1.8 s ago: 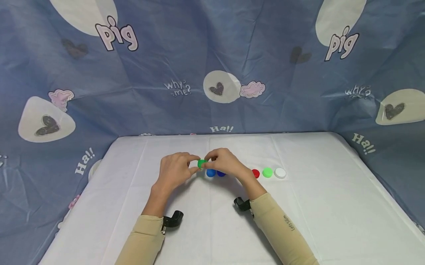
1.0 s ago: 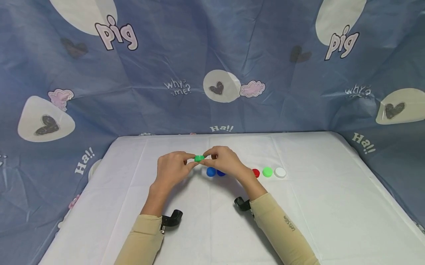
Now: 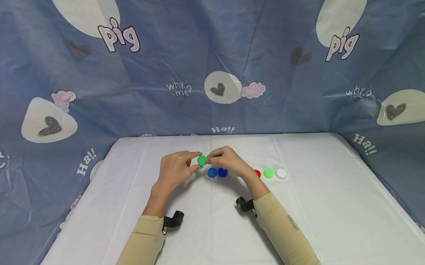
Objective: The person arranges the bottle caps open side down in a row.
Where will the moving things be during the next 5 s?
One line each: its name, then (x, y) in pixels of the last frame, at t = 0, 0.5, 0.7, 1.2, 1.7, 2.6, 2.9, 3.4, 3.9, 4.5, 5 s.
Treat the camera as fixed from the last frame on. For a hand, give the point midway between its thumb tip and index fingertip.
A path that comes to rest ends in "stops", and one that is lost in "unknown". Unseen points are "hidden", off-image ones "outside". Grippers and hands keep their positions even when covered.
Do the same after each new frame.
dark green bottle cap: (202, 160) (203, 161) (201, 159) (201, 160) (200, 162) (201, 169) (201, 171) stops
left hand: (198, 160) (198, 161) (197, 161) (196, 161) (195, 163) (196, 170) (196, 172) (196, 172) (195, 172) (193, 171) (184, 172)
right hand: (201, 161) (202, 161) (200, 161) (199, 162) (198, 164) (199, 170) (199, 172) (199, 173) (200, 173) (193, 171) (188, 171)

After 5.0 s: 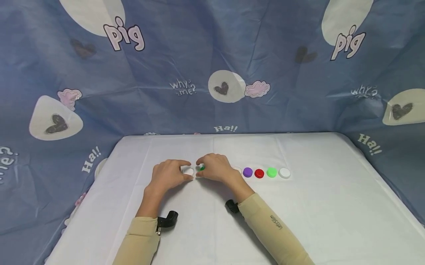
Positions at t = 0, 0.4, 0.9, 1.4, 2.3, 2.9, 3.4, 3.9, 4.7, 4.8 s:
white bottle cap: (189, 172) (188, 172) (189, 172) (189, 168) (192, 164) (191, 160) (192, 160) (194, 161) (190, 159) (190, 159)
left hand: (187, 171) (184, 172) (184, 172) (185, 167) (185, 164) stops
right hand: (192, 170) (188, 172) (188, 171) (187, 167) (189, 164) (190, 161) (191, 161) (194, 162) (190, 160) (190, 161)

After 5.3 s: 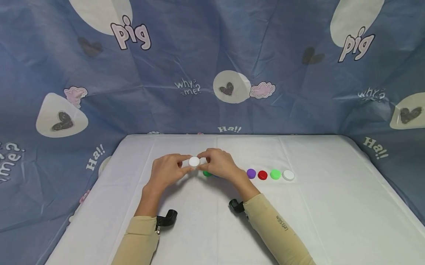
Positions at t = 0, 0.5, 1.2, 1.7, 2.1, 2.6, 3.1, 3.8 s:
white bottle cap: (194, 161) (194, 165) (195, 169) stops
left hand: (189, 162) (189, 166) (191, 170) (191, 171) (190, 172) (190, 171) (185, 169) (187, 162)
right hand: (192, 163) (192, 166) (193, 170) (194, 171) (194, 171) (195, 169) (199, 162) (213, 158)

